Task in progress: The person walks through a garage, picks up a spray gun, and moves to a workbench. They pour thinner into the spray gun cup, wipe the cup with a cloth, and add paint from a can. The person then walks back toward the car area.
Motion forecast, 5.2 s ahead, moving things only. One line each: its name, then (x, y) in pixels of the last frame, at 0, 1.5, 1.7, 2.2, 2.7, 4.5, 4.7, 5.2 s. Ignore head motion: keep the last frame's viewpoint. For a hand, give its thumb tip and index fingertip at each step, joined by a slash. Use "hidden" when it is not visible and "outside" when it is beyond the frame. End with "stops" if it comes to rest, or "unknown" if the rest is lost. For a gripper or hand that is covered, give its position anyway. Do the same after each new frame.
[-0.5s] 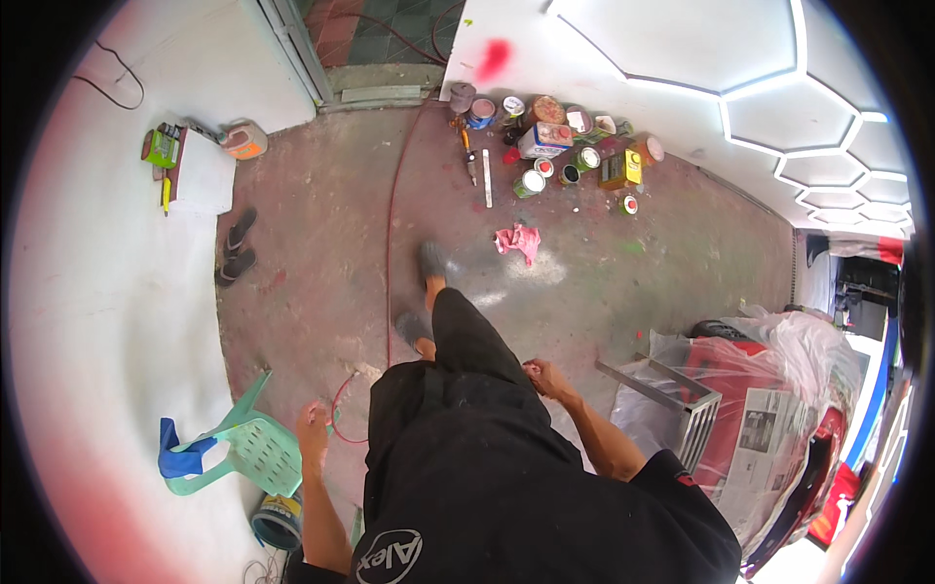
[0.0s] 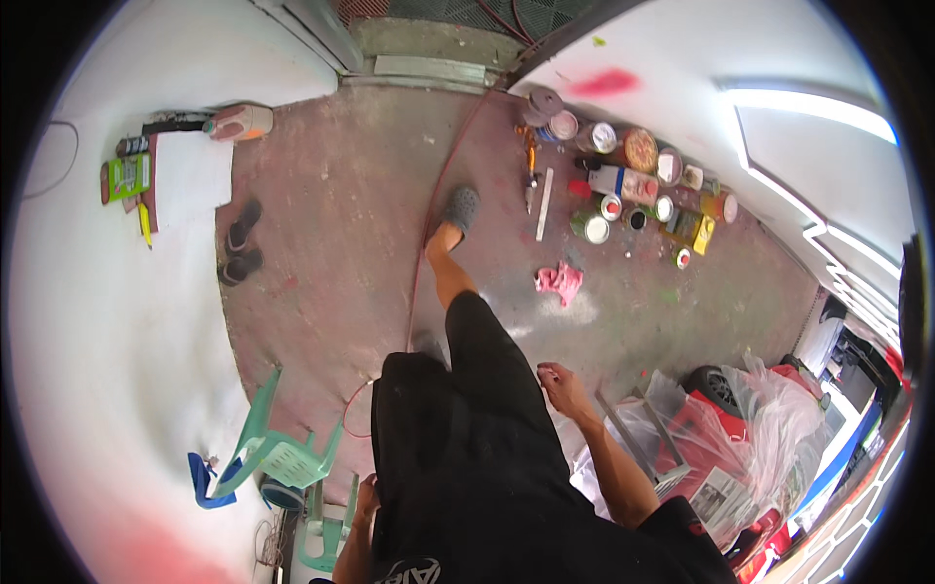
left hand: (385, 480)/(385, 472) outside outside outside unknown
right hand: (542, 370)/(540, 367) (563, 25)/(567, 63) (577, 15)/(585, 48) (596, 6)/(579, 9) unknown

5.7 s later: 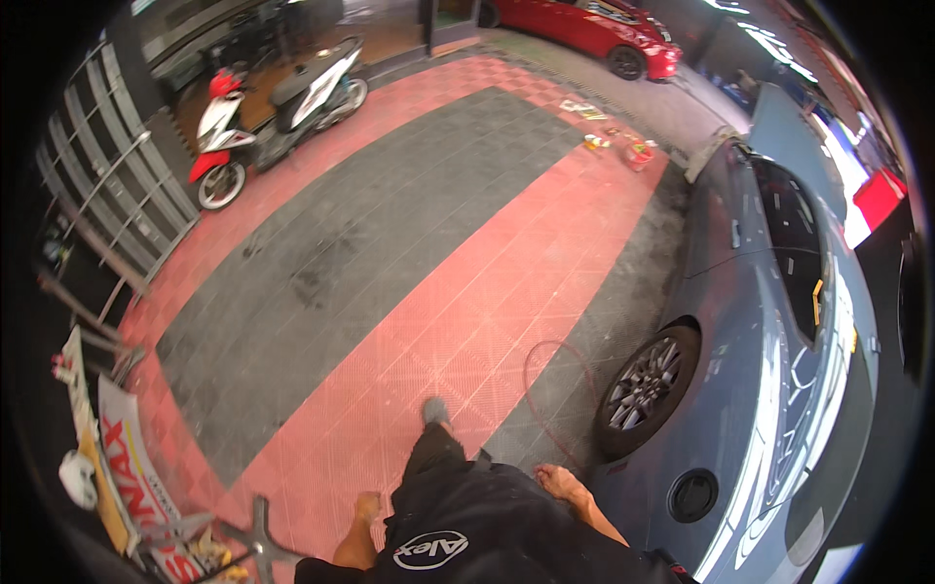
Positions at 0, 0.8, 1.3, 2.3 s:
left hand: (378, 491)/(381, 495) (360, 286)/(360, 295) (341, 210)/(341, 220) (312, 86)/(299, 96)
right hand: (537, 473)/(535, 469) (489, 213)/(493, 215) (442, 157)/(448, 161) (442, 87)/(449, 94)

